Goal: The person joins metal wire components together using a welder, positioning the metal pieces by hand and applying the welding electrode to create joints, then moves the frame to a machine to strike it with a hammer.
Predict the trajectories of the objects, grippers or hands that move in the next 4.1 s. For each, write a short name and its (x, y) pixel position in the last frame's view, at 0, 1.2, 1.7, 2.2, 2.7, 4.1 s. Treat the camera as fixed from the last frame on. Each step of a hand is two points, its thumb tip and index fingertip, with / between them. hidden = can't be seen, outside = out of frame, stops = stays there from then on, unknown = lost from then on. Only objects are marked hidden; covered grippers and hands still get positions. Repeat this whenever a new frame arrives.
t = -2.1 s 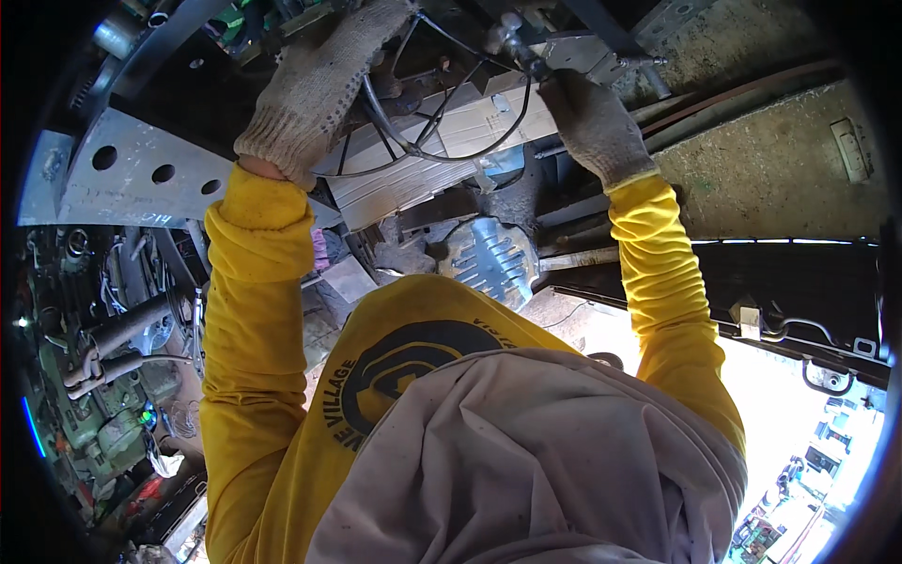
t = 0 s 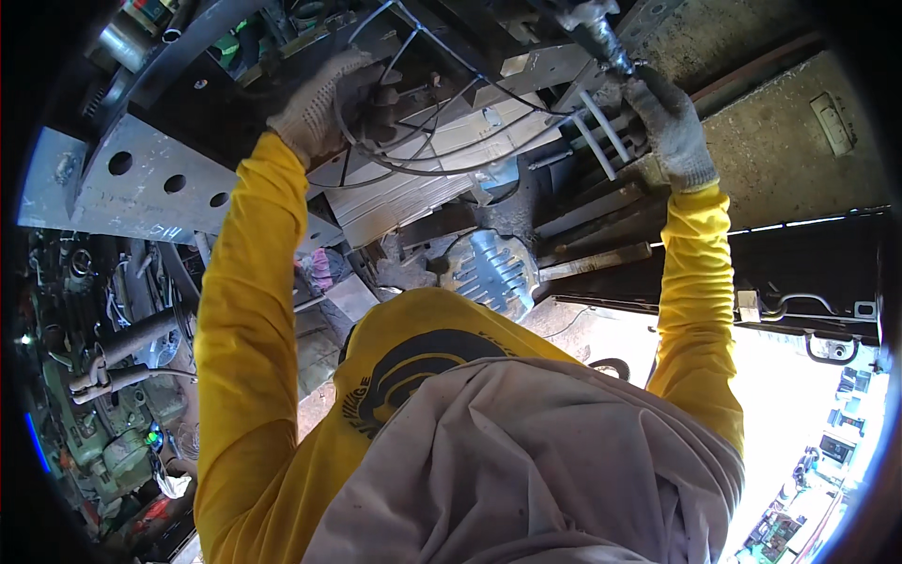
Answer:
curved wire cage frame: (437, 92) (435, 100) (452, 107) (441, 108) (425, 87) (420, 74)
metal-handled ball-peen hammer: (617, 59) (545, 64) (609, 91) (558, 169) (536, 156) (544, 106)
left hand: (359, 52)/(388, 69) (368, 48)/(392, 69) (384, 61)/(416, 85) (371, 38)/(405, 61) (418, 198)/(410, 152) (330, 14)/(366, 38)
right hand: (628, 84)/(615, 77) (552, 86)/(538, 60) (602, 90)/(573, 92) (518, 152)/(524, 154) (499, 132)/(509, 131) (543, 124)/(553, 113)

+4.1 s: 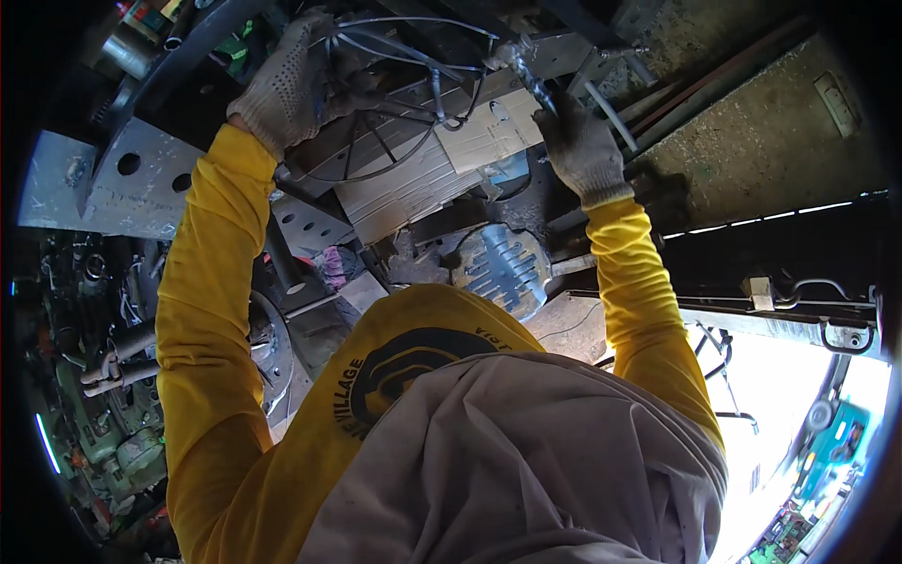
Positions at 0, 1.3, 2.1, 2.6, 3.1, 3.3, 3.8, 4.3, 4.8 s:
curved wire cage frame: (411, 68) (409, 74) (407, 74) (399, 75) (385, 78) (390, 74) (397, 79) stops
metal-handled ball-peen hammer: (540, 93) (526, 77) (533, 71) (565, 87) (545, 81) (523, 82) (523, 82) (526, 77) (535, 82)
left hand: (319, 15)/(358, 37) (320, 31)/(351, 42) (327, 40)/(357, 51) (302, 34)/(342, 42) (315, 76)/(328, 41) (312, 54)/(333, 36) (331, 61)/(344, 47) (335, 58)/(349, 51) (335, 56)/(351, 54)
right hand: (540, 111)/(550, 100) (539, 101)/(541, 73) (547, 93)/(552, 68) (561, 106)/(569, 84) (548, 101)/(551, 71) (534, 100)/(532, 69) (534, 104)/(528, 65) (536, 98)/(535, 62) (540, 105)/(540, 66)

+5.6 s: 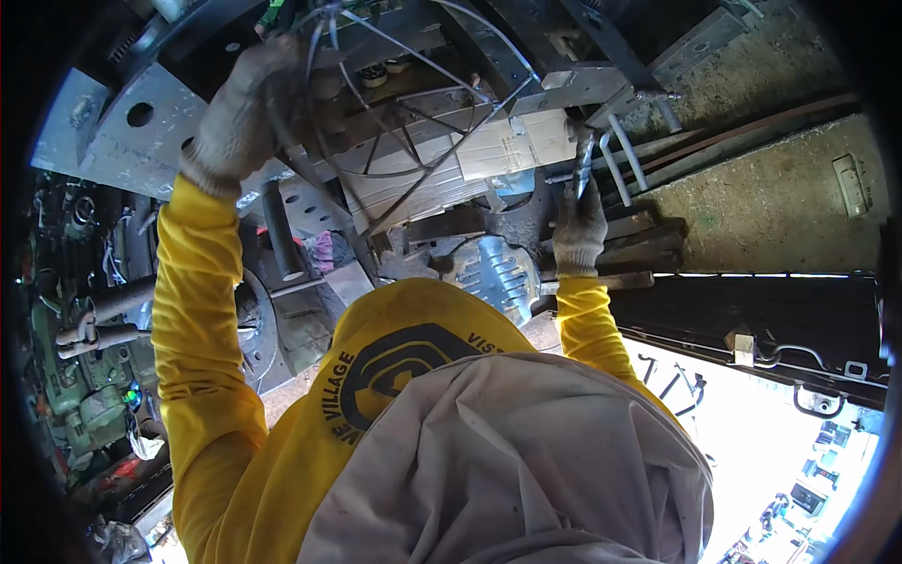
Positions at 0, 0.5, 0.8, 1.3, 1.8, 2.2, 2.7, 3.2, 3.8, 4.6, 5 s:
curved wire cage frame: (395, 99) (468, 113) (441, 138) (475, 143) (477, 151) (473, 160) (373, 202) (190, 434) (195, 470) (165, 463) (142, 452)
metal-handled ball-peen hammer: (582, 169) (572, 181) (576, 193) (583, 184) (594, 194) (580, 198) (573, 193) (352, 231) (234, 421) (233, 345) (223, 361)
left hand: (282, 51)/(327, 64) (380, 231)/(399, 140) (407, 231)/(438, 212) (468, 263)/(504, 244) (459, 267)/(475, 260) (444, 285)/(468, 278) (432, 307)/(399, 283) (213, 522)/(166, 481) (203, 503)/(176, 512) (167, 487)/(142, 478) (134, 486)/(118, 460)
right hand: (566, 187)/(582, 175) (552, 201)/(565, 191) (556, 213)/(574, 201) (563, 201)/(576, 192) (575, 211)/(586, 204) (563, 212)/(572, 208) (551, 202)/(557, 187) (371, 267)/(348, 234) (256, 418)/(236, 402) (250, 352)/(240, 329) (236, 386)/(217, 374)

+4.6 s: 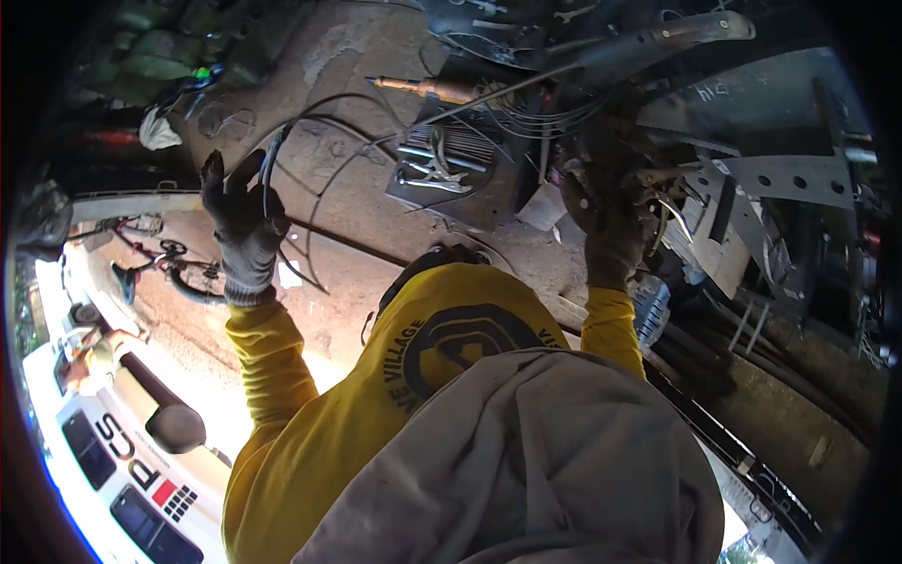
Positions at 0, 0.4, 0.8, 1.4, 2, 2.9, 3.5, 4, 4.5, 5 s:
curved wire cage frame: (327, 176) (301, 120) (202, 41) (219, 18) outside outside outside outside outside outside
metal-handled ball-peen hammer: (581, 183) (589, 194) (598, 207) (598, 207) (598, 207) (598, 207) (598, 207) (598, 207) (598, 207) hidden
black welding electrode holder: (669, 39) (669, 39) (669, 39) (669, 39) (669, 39) (669, 39) (669, 39) (669, 39) (669, 39) (686, 93)
left hand: (284, 211)/(222, 155) (207, 154)/(217, 90) (163, 59)/(191, 23) outside outside outside outside outside outside outside
right hand: (594, 209)/(609, 187) (581, 223)/(601, 203) (373, 57)/(398, 28) outside outside (336, 186)/(380, 160) (300, 232)/(312, 243) (378, 196)/(373, 196) (560, 112)/(577, 129) (662, 141)/(666, 164)

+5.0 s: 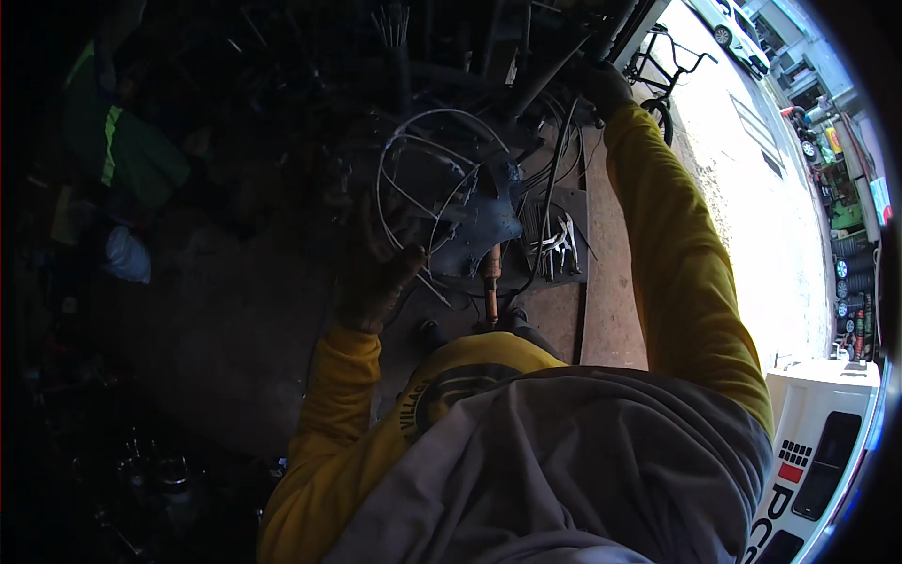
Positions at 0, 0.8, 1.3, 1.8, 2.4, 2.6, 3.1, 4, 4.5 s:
curved wire cage frame: (440, 195) (457, 187) (465, 184) stops
black welding electrode holder: (606, 39) (643, 152) (612, 153) (545, 89) (635, 262) (639, 306) (629, 280) (644, 253) (632, 250)
left hand: (422, 248)/(378, 185) (423, 209)/(418, 192) (431, 235)/(431, 208) (371, 250)/(349, 236) (368, 33)/(356, 29) (384, 31)/(369, 28) outside (608, 220)/(612, 207) (599, 216)/(604, 203)
right hand: (573, 59)/(571, 59) (622, 169)/(599, 148) (574, 188)/(565, 177) (533, 137)/(542, 112) (600, 301)/(624, 276) (602, 335)/(625, 315) (590, 317)/(609, 287) (601, 310)/(593, 276) (593, 307)/(586, 275)

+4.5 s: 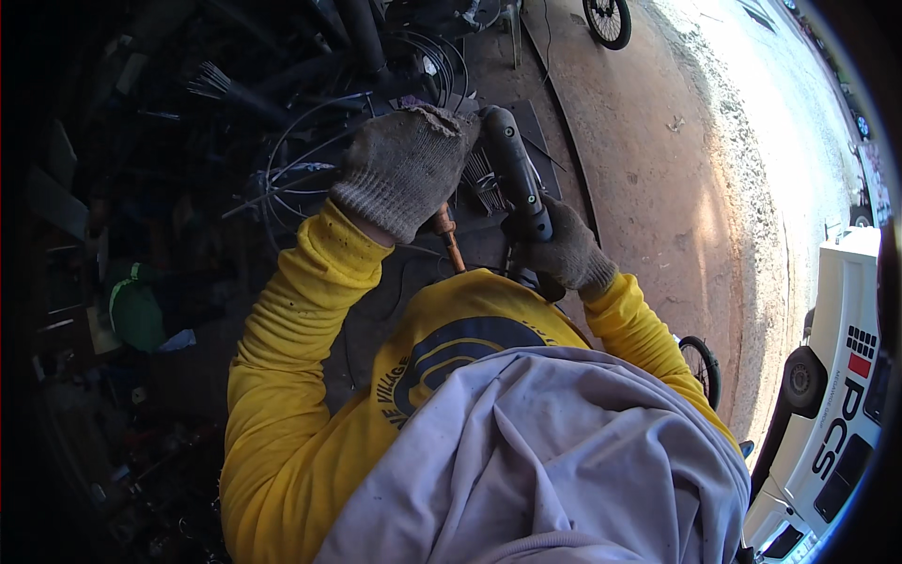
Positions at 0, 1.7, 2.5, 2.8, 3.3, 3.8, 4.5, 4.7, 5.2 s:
curved wire cage frame: (317, 166) (326, 181) (344, 191) (350, 199) (360, 195) stops
black welding electrode holder: (516, 175) (627, 203) (609, 240) (592, 255) (586, 255) (583, 253) stops
thin welding electrode rod: hidden (569, 94) (531, 173) (500, 186) (494, 188) (489, 190) (465, 185) stops
left hand: (461, 146)/(467, 124) (321, 231)/(321, 211) (350, 231)/(325, 197) (358, 229)/(329, 191) (370, 228)/(335, 188) (370, 216)/(334, 179) stops
right hand: (516, 255)/(509, 212) (609, 228)/(599, 219) (578, 278)/(581, 256) (560, 293)/(566, 269) (556, 296)/(560, 274) stops

